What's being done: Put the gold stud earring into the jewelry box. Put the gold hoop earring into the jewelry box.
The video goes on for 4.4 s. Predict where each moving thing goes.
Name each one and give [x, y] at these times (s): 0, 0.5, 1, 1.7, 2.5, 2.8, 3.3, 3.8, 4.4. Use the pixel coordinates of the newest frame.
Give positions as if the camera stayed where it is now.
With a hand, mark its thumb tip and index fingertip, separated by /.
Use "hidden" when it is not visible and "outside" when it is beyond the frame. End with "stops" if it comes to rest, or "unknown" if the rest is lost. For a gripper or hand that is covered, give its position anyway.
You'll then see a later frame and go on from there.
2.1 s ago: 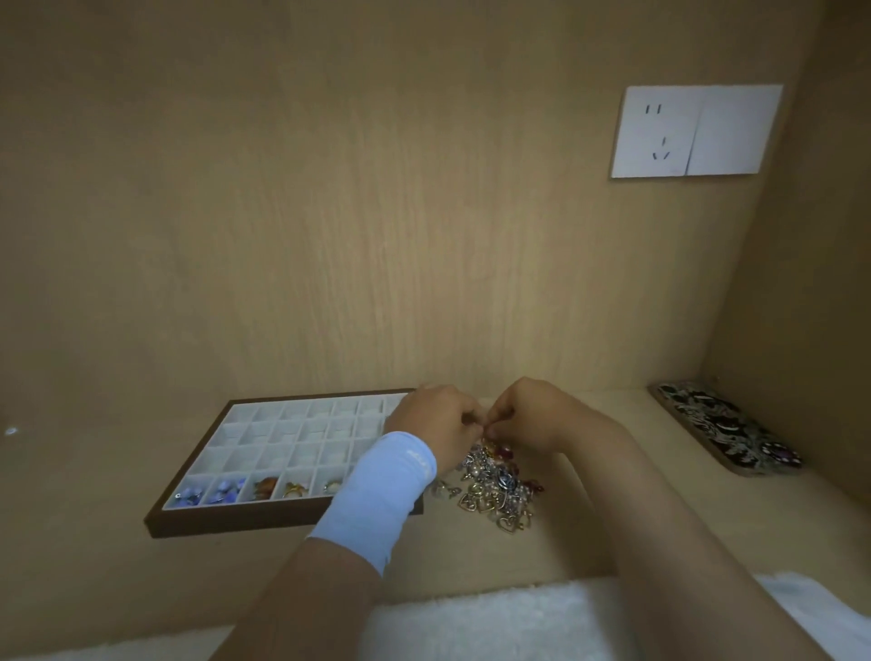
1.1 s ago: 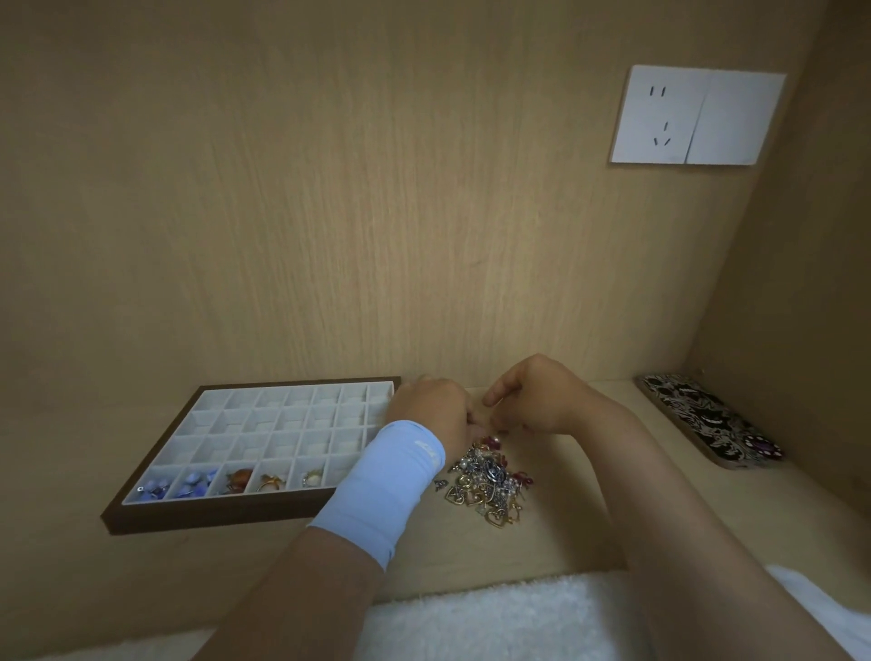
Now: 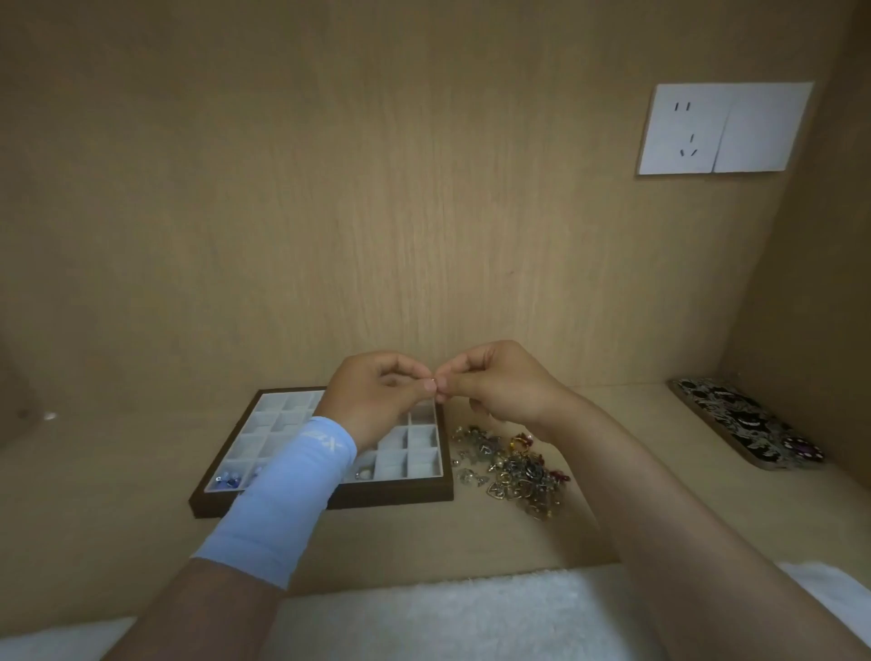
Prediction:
gold stud earring: [435, 382] [382, 454] [386, 473] hidden hidden hidden hidden hidden [390, 474]
gold hoop earring: hidden hidden hidden hidden [488, 402] [465, 393] [419, 453] [423, 461] [422, 469]
left hand: [434, 382]/[431, 379] [356, 450]/[379, 452] [379, 469]/[392, 468] [478, 420]/[489, 424] [492, 412]/[488, 400] [466, 397]/[463, 390] [411, 442]/[414, 444] [403, 456]/[421, 455] [403, 469]/[417, 462]
right hand: [440, 380]/[435, 382] [387, 456]/[384, 464] [415, 454]/[387, 474] [511, 431]/[501, 429] [492, 407]/[491, 401] [467, 401]/[466, 398] [417, 444]/[429, 449] [415, 453]/[427, 460] [420, 459]/[422, 469]

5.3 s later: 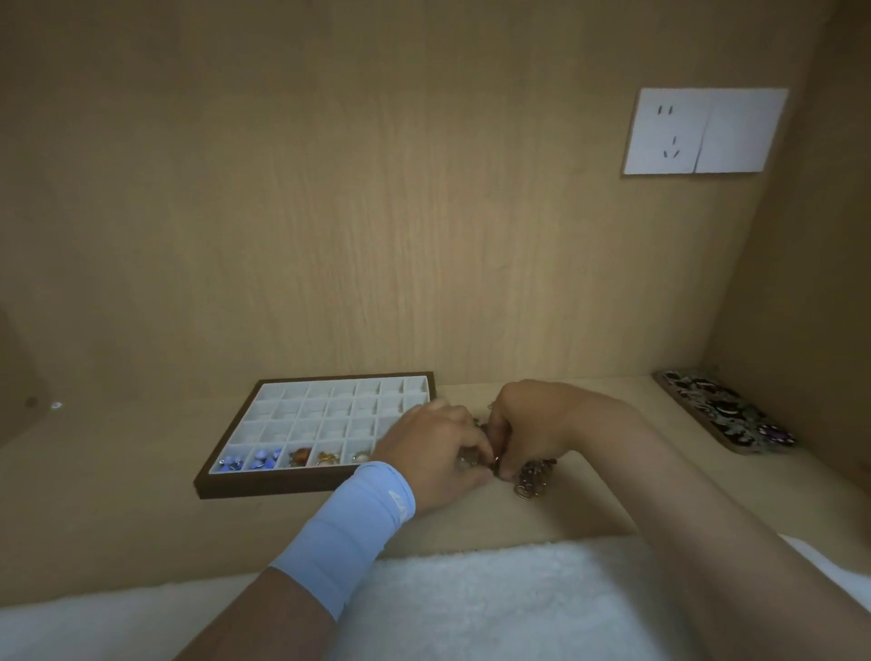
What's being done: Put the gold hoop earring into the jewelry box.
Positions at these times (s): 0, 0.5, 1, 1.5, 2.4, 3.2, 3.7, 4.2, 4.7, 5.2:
heart-shaped dangle earring: hidden [500, 429] [490, 405] [439, 401] [422, 420] [420, 429] stops
small gold hoop earring: hidden hidden hidden hidden hidden hidden hidden [486, 442] [444, 388] [367, 417]
left hand: [497, 467]/[494, 456] [480, 435]/[477, 439] [492, 414]/[487, 401] [437, 378]/[439, 382] [422, 411]/[424, 416] [408, 416]/[417, 420] [422, 403]/[422, 414] [477, 435]/[482, 437] [447, 399]/[443, 394] [354, 420]/[362, 420]
right hand: [500, 481]/[491, 462] [499, 427]/[505, 434] [491, 390]/[491, 400] [446, 388]/[448, 385] [430, 408]/[428, 417] [433, 403]/[418, 411] [479, 399]/[465, 408] [490, 457]/[489, 446] [445, 390]/[446, 388] [370, 409]/[369, 420]

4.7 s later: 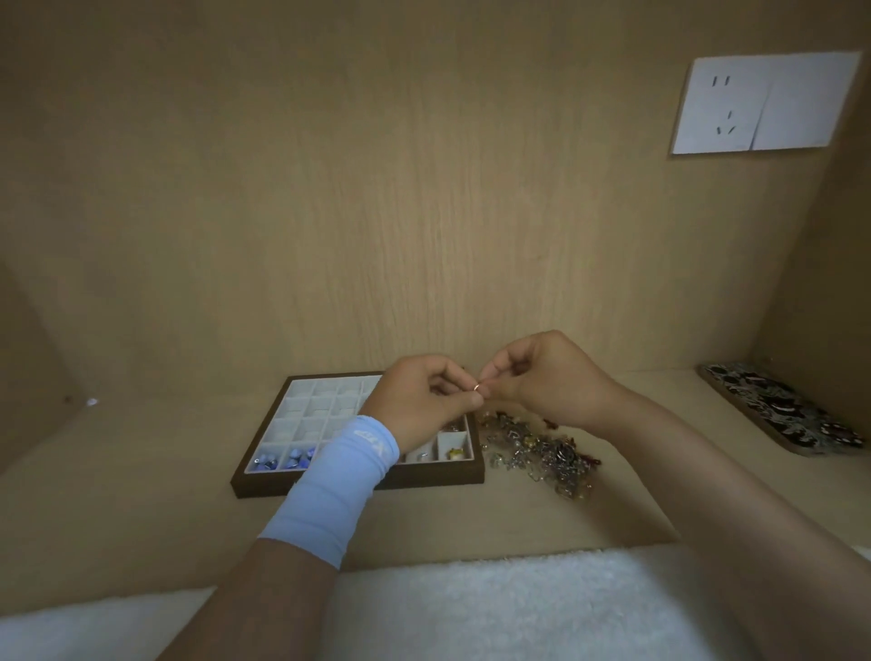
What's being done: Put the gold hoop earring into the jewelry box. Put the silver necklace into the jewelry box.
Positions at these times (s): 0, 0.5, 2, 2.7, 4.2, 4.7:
small gold hoop earring: [478, 388] [398, 419] [422, 446] hidden hidden hidden
silver necklace: hidden hidden hidden hidden [509, 366] [450, 345]
left hand: [481, 400]/[476, 394] [385, 423]/[393, 423] [419, 470]/[421, 466] [410, 465]/[419, 446] [504, 372]/[507, 357] [432, 348]/[436, 361]
right hand: [479, 390]/[480, 389] [400, 411]/[400, 423] [425, 427]/[433, 438] [432, 412]/[430, 426] [506, 358]/[495, 348] [479, 328]/[459, 331]

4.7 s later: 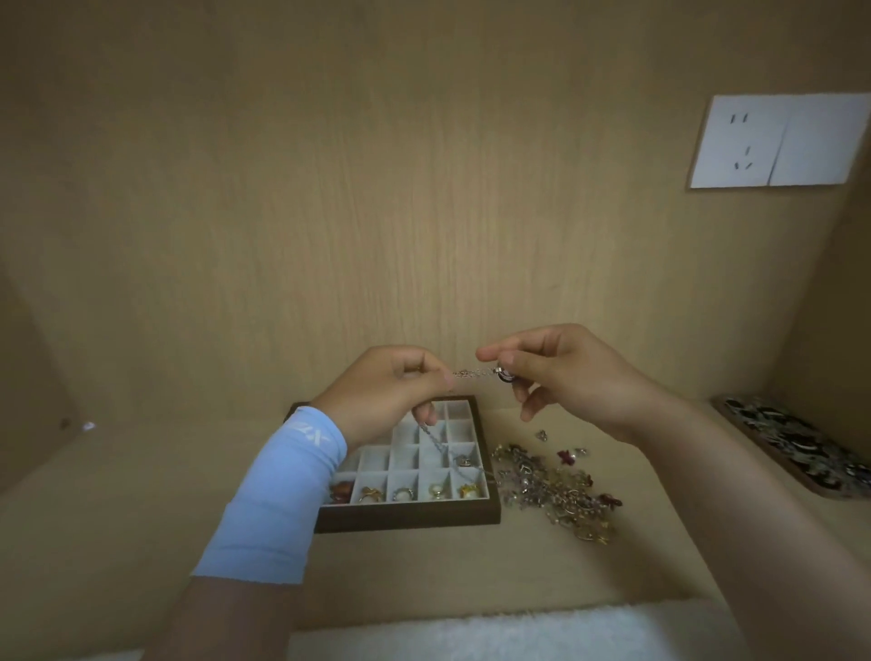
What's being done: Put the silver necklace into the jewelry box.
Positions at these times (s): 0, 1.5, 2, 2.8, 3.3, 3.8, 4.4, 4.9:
silver necklace: [470, 375] [400, 393] [419, 410] [427, 437] [433, 451] hidden hidden hidden
silver stud earring: hidden hidden hidden hidden hidden hidden [514, 475] [519, 455]
left hand: [450, 378]/[455, 391] [371, 321]/[382, 335] [412, 369]/[417, 380] [411, 406]/[425, 403] [424, 429]/[430, 426] [435, 455]/[442, 452] [505, 468]/[515, 470] [510, 457]/[514, 458]
right hand: [499, 358]/[478, 360] [429, 462]/[427, 456] [412, 389]/[423, 404] [419, 415]/[421, 422] [434, 446]/[434, 450] [496, 442]/[486, 444] [516, 482]/[506, 479] [525, 440]/[520, 450]

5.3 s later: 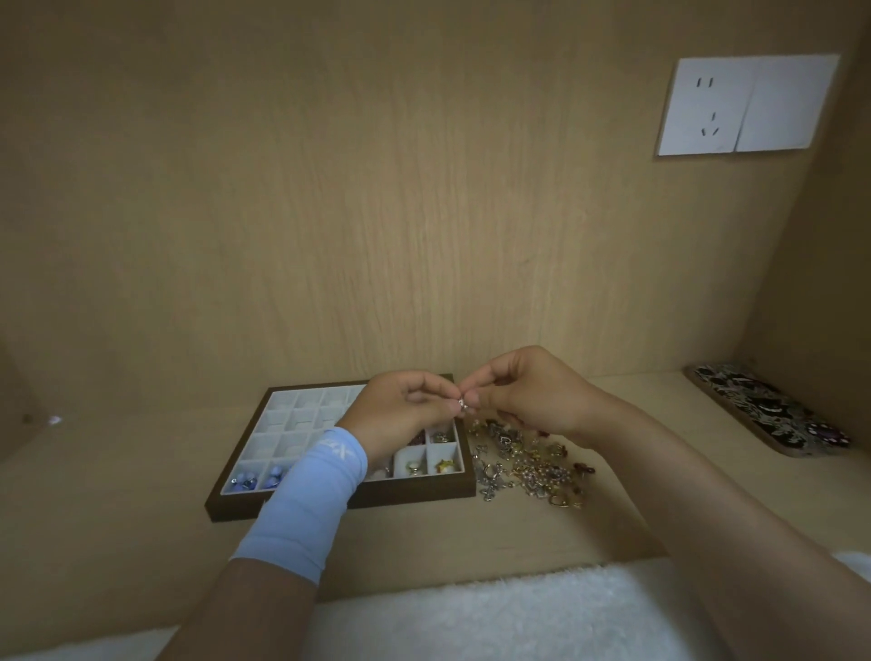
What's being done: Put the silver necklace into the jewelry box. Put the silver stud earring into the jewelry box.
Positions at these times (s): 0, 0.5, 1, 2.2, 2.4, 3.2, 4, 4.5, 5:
silver stud earring: [463, 403] [390, 381] [384, 439] hidden hidden hidden hidden hidden hidden
silver stud earring: hidden hidden hidden hidden [486, 424] [453, 380] [356, 411] [346, 438] hidden
left hand: [458, 409]/[459, 399] [385, 387]/[387, 381] [361, 417]/[373, 418] [477, 438]/[481, 436] [474, 428]/[480, 427] [453, 394]/[451, 383] [351, 423]/[351, 412] [342, 436]/[346, 426] [448, 418]/[451, 416]
right hand: [469, 397]/[460, 398] [380, 388]/[384, 387] [377, 431]/[379, 432] [500, 462]/[486, 453] [500, 419]/[492, 424] [460, 382]/[456, 390] [357, 404]/[361, 416] [345, 434]/[346, 443] [470, 419]/[468, 427]

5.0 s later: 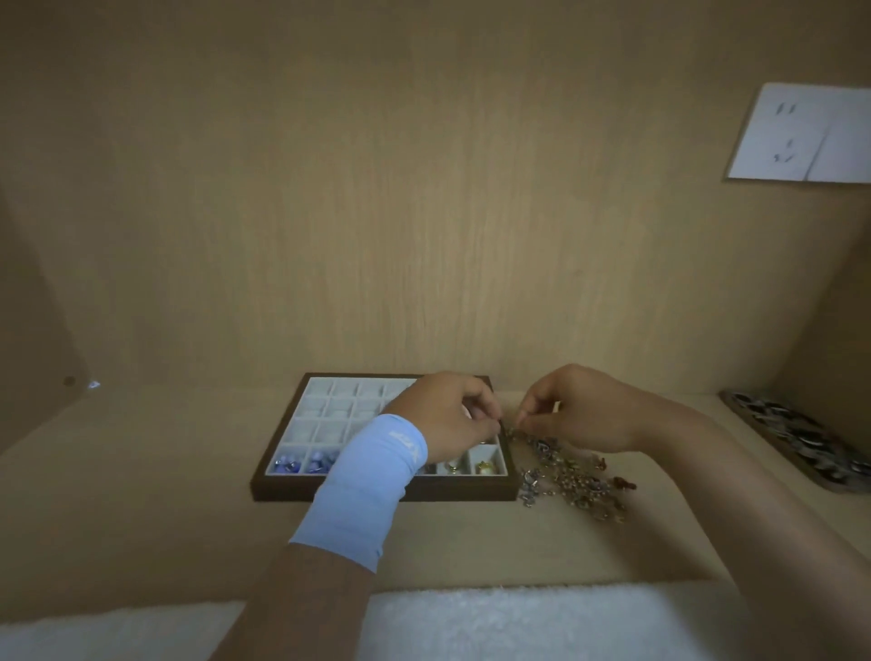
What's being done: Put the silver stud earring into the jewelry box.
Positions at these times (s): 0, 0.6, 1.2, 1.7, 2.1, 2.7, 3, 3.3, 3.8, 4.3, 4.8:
small silver earring: hidden hidden [531, 462] [539, 428] [506, 382] [407, 353] [402, 392] [407, 414] [394, 432] hidden hidden
left hand: [498, 422]/[501, 420] [511, 439]/[527, 433] [521, 449]/[529, 449] [528, 438]/[537, 420] [508, 391]/[505, 386] [400, 357]/[407, 350] [380, 404]/[392, 404] [388, 419]/[403, 432] [369, 413]/[383, 421] [371, 416]/[387, 419] [468, 416]/[483, 414]
right hand: [519, 425]/[517, 432] [540, 440]/[524, 452] [534, 470]/[529, 465] [544, 431]/[538, 431] [511, 385]/[506, 387] [411, 352]/[405, 359] [399, 387]/[397, 388] [406, 408]/[408, 412] [393, 422]/[390, 426] [402, 410]/[397, 415] [532, 414]/[526, 419]

